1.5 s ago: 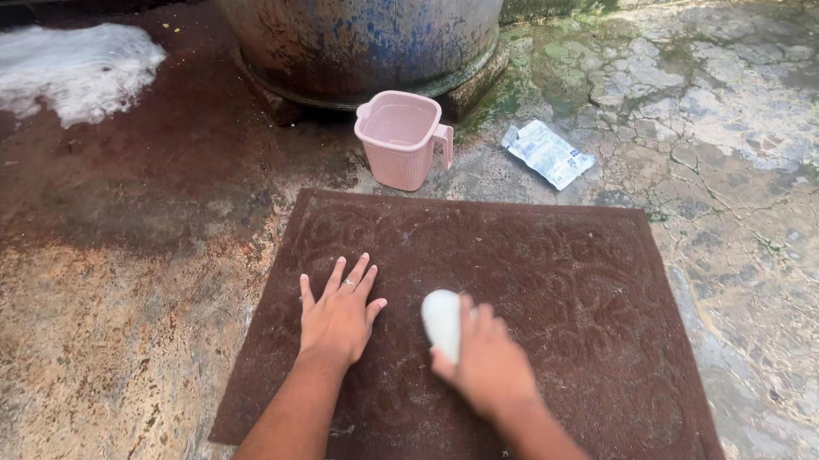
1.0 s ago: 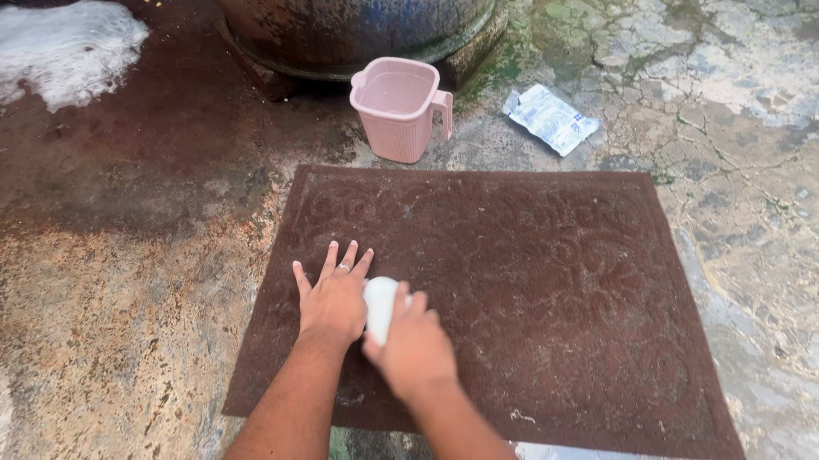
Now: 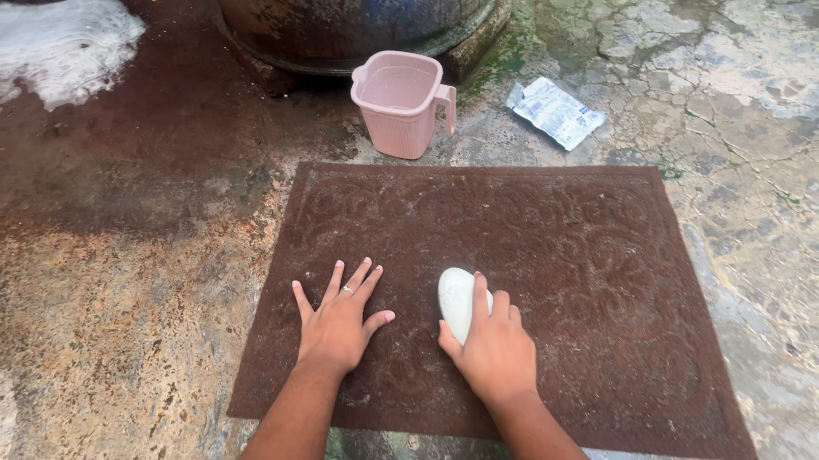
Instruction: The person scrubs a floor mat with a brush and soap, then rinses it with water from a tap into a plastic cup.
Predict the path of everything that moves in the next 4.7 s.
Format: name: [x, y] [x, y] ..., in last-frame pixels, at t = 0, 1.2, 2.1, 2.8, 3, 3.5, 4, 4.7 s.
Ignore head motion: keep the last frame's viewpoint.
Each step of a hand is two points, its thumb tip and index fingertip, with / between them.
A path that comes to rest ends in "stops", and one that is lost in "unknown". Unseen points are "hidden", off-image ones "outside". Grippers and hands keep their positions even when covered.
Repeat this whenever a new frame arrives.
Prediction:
white oval scrub brush: [463, 310] [529, 282] hidden hidden hidden hidden hidden hidden
left hand: [392, 317]/[377, 267] [347, 295]/[352, 291] [372, 94]/[383, 74] outside outside outside outside outside
right hand: [443, 330]/[483, 273] [508, 291]/[556, 250] [477, 59]/[483, 31] outside outside outside outside outside

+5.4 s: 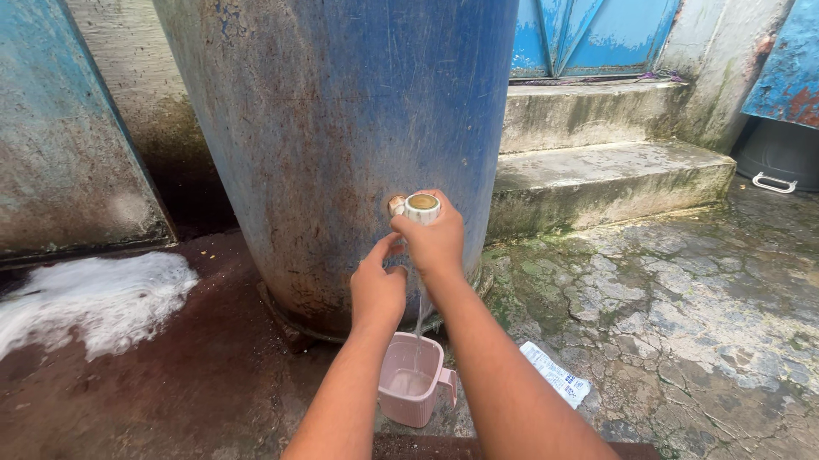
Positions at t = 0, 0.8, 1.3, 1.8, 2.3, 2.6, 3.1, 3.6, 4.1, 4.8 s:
left hand: [399, 272]/[396, 235] [401, 277]/[398, 244] [409, 289]/[407, 265] [422, 303]/[421, 291] [397, 329]/[396, 320] [397, 327]/[398, 314] [404, 327]/[402, 300] [400, 309]/[400, 296] [400, 324]/[409, 328] [415, 349]/[401, 363]
right hand: [398, 220]/[410, 205] [397, 233]/[403, 208] [401, 231]/[420, 215] [420, 305]/[416, 302] [423, 322]/[418, 314] [429, 322]/[416, 314] [439, 321]/[434, 316] [445, 321]/[440, 322] [450, 333]/[446, 329] [453, 326]/[439, 331]

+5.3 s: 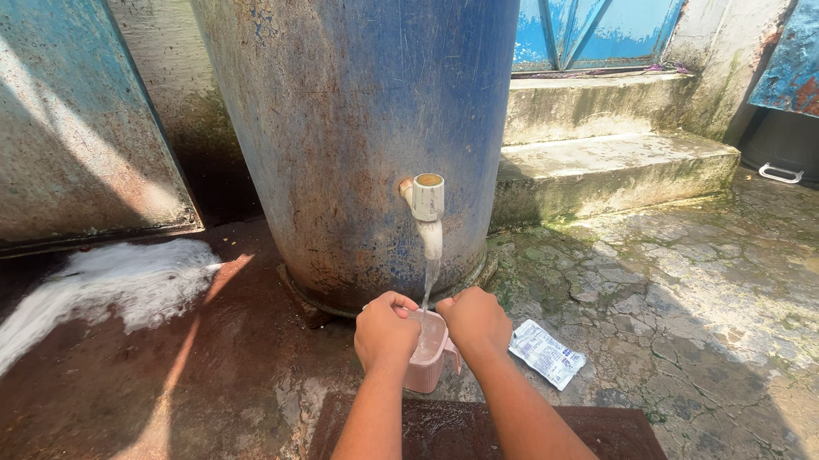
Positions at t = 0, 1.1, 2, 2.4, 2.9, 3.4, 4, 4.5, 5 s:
left hand: [405, 331]/[411, 314] [415, 322]/[426, 294] [432, 288]/[446, 291] [430, 303]/[421, 315] [416, 293]/[425, 305] [419, 318]/[414, 319] [412, 320]/[413, 302] [399, 314]/[411, 299] [413, 274]/[413, 257]
right hand: [448, 306]/[453, 315] [438, 297]/[429, 291] [474, 302]/[461, 292] [435, 305]/[426, 304] [442, 295]/[446, 313] [469, 306]/[472, 310] [469, 299]/[452, 296] [452, 295]/[452, 295] [465, 209]/[449, 208]

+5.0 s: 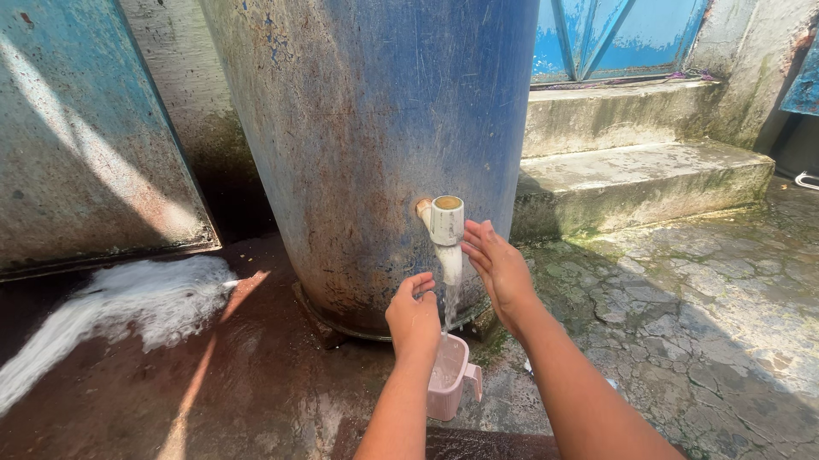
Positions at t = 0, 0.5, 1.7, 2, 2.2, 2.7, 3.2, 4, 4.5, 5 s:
left hand: [427, 295]/[428, 277] [429, 270]/[425, 246] [426, 278]/[423, 255] [416, 267]/[415, 241] [426, 264]/[424, 237] [432, 257]/[419, 236] [438, 267]/[422, 242] [435, 320]/[436, 283] [423, 408]/[436, 376] [425, 412]/[430, 394]
right hand: [481, 229]/[465, 227] [442, 230]/[450, 210] [422, 213]/[457, 204] [424, 226]/[438, 212] [427, 225]/[429, 211] [420, 213]/[441, 201] [421, 209]/[438, 205] [437, 272]/[461, 267] [473, 367]/[501, 354] [465, 383]/[472, 397]

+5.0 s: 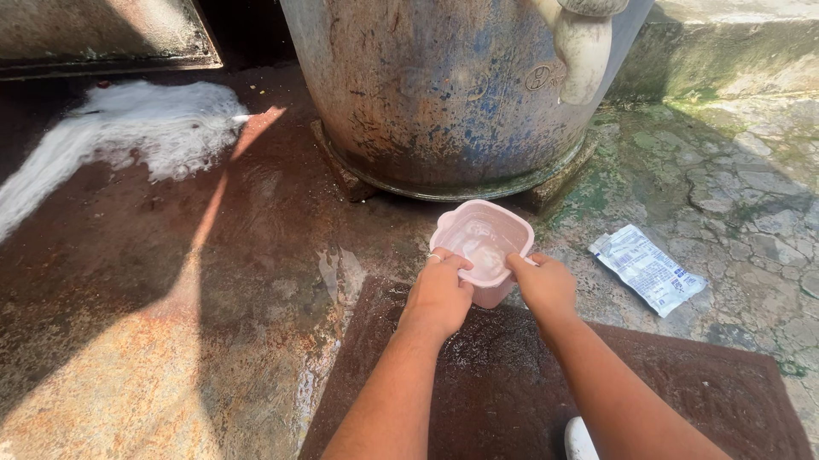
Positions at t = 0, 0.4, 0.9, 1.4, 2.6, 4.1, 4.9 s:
pink plastic mug with handle: [482, 252] [504, 306] [567, 412] [574, 439] [451, 449] [414, 427] [497, 424]
left hand: [464, 284]/[471, 266] [462, 311]/[456, 278] [463, 365]/[450, 320] [440, 387]/[445, 351] [416, 363]/[418, 312] [420, 373]/[435, 314] [461, 353]/[478, 296]
right hand: [511, 259]/[515, 275] [533, 289]/[554, 278] [587, 366]/[608, 346] [578, 364]/[599, 346] [516, 393]/[522, 371] [482, 401]/[463, 405] [518, 392]/[534, 371]

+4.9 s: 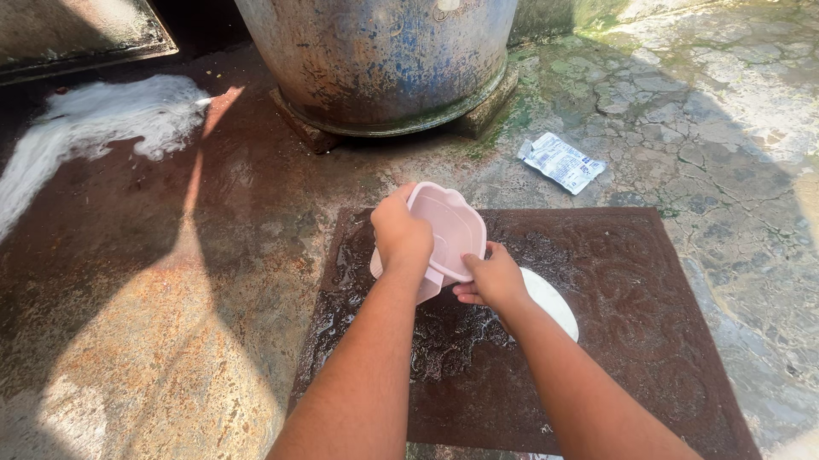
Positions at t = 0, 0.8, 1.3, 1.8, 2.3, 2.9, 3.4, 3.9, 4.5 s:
white oval scrub brush: [546, 307] [546, 307] [546, 307] [546, 307] [546, 307] [546, 307] [532, 308] [529, 264] [494, 261]
pink plastic mug with handle: [433, 243] [618, 234] [625, 217] [551, 232] [475, 202] [428, 172] [425, 158] [424, 158] [431, 153]
left hand: [411, 225]/[418, 184] [525, 254]/[525, 241] [534, 260]/[533, 245] [502, 252]/[482, 239] [447, 224]/[439, 218] [417, 191]/[402, 181] [418, 174]/[405, 169] [416, 175]/[404, 179] [393, 248]/[390, 234]
right hand: [464, 257]/[478, 247] [630, 221]/[616, 182] [583, 259]/[576, 243] [560, 232]/[521, 205] [506, 195]/[519, 175] [489, 212]/[490, 203] [507, 321]/[514, 270] [506, 269]/[529, 221] [463, 272]/[492, 223]

